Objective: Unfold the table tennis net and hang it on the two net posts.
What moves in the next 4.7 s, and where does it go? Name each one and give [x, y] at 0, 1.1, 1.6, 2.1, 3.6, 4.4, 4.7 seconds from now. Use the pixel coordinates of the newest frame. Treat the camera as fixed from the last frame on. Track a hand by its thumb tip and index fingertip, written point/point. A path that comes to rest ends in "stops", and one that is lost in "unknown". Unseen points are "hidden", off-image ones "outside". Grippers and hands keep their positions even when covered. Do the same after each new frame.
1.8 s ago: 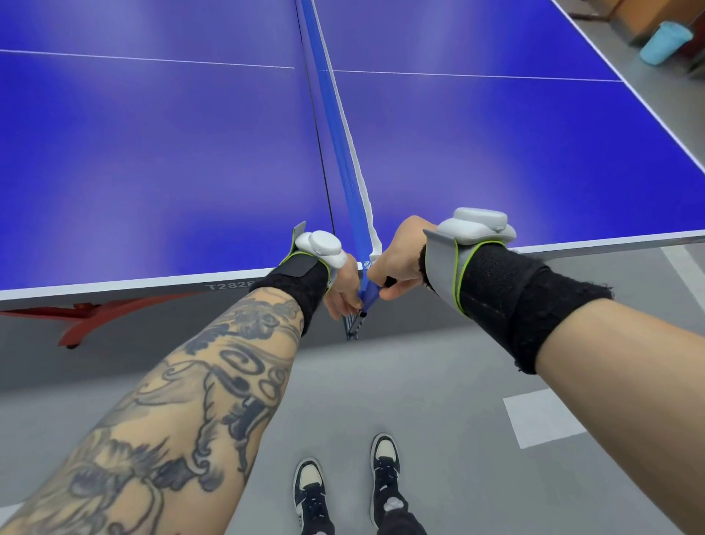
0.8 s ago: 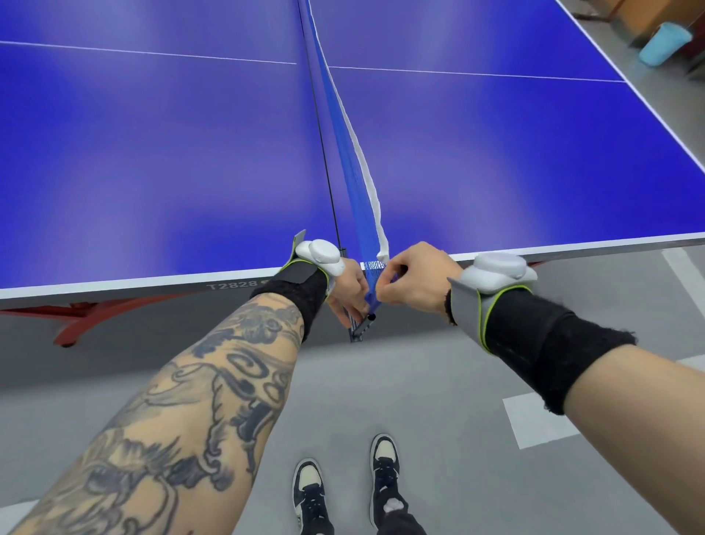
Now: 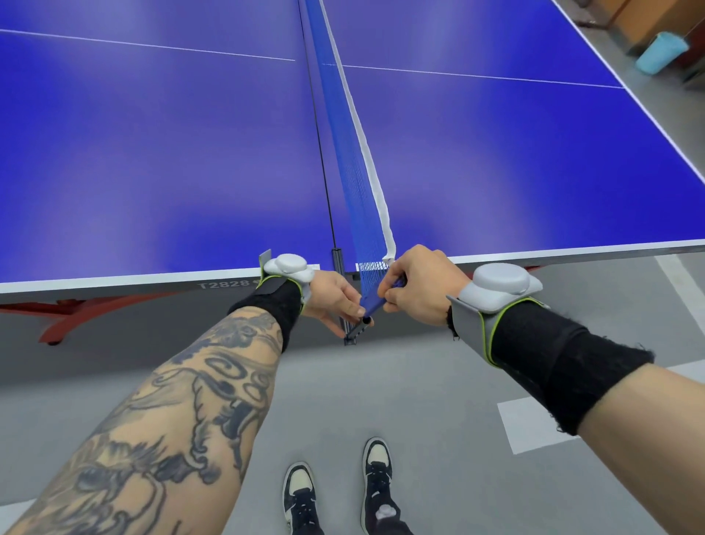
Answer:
blue table tennis net: [354, 154] [352, 155] [348, 159] [346, 159] [339, 165] [356, 164] [352, 167]
left hand: [361, 315]/[363, 318] [358, 312]/[358, 315] [359, 308]/[358, 311] [361, 311]/[360, 313] [355, 311]/[352, 315] [368, 310]/[367, 304] [367, 309]/[367, 305]
right hand: [389, 294]/[380, 298] [387, 301]/[391, 285] [384, 296]/[382, 279] [378, 303]/[383, 277] [370, 308]/[371, 293] [392, 306]/[394, 294] [388, 301]/[388, 290]

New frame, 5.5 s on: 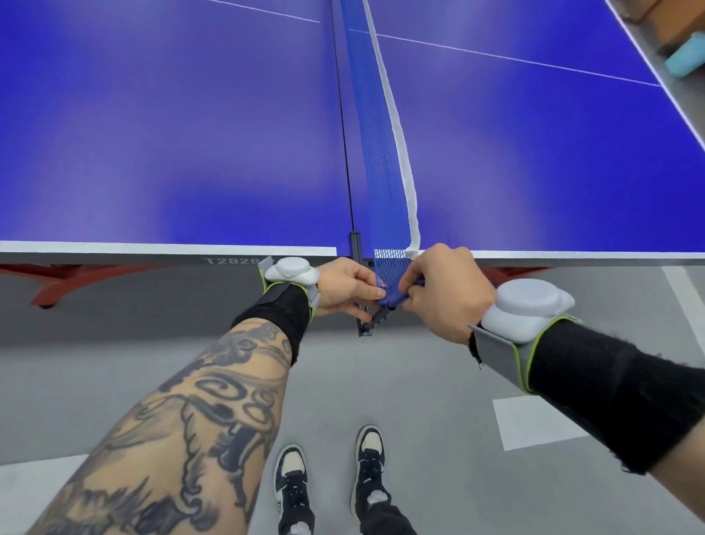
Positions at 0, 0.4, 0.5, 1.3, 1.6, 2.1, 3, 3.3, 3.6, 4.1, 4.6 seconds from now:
blue table tennis net: [384, 143] [376, 144] [375, 143] [381, 127] [381, 129] [382, 138] [391, 106] [391, 59] [398, 64] [403, 74] [400, 81]
left hand: [381, 297]/[380, 295] [380, 299]/[379, 301] [380, 297]/[376, 299] [382, 303]/[381, 305] [385, 301]/[383, 305] [379, 295]/[377, 302] [401, 266]/[404, 273] [398, 238]/[401, 236] [398, 261]/[400, 252] [377, 250]/[385, 239] [388, 267]/[391, 250]
right hand: [408, 296]/[400, 292] [399, 295]/[393, 285] [397, 299]/[391, 287] [418, 273]/[419, 268] [419, 286]/[418, 269] [425, 270]/[440, 272] [459, 221]/[455, 216] [481, 188]/[457, 184] [471, 212]/[466, 226] [491, 236]/[473, 230] [466, 256]/[464, 254]

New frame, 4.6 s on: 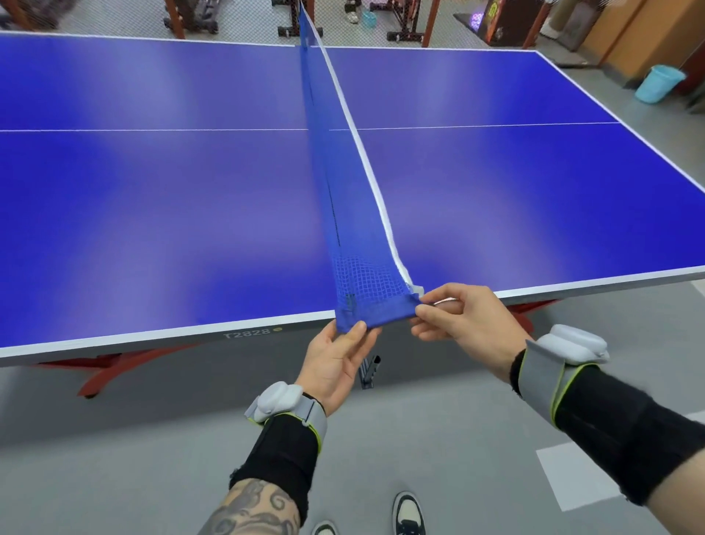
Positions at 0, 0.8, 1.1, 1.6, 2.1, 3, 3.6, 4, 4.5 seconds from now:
blue table tennis net: [348, 188] [351, 197] [351, 200] [351, 208] [362, 217] [350, 221] [344, 222] [342, 227] [344, 229]
left hand: [365, 323]/[367, 308] [376, 331]/[381, 331] [376, 333]/[380, 331] [376, 327]/[373, 318] [379, 347]/[365, 333] [368, 356]/[345, 340] [364, 362]/[346, 344] [362, 368]/[350, 356] [374, 335]/[374, 343]
right hand: [419, 307]/[420, 305] [399, 307]/[394, 313] [399, 311]/[394, 317] [397, 317]/[395, 323] [386, 334]/[391, 340] [372, 349]/[378, 359] [373, 301]/[377, 329] [380, 348]/[379, 353] [376, 353]/[382, 352]

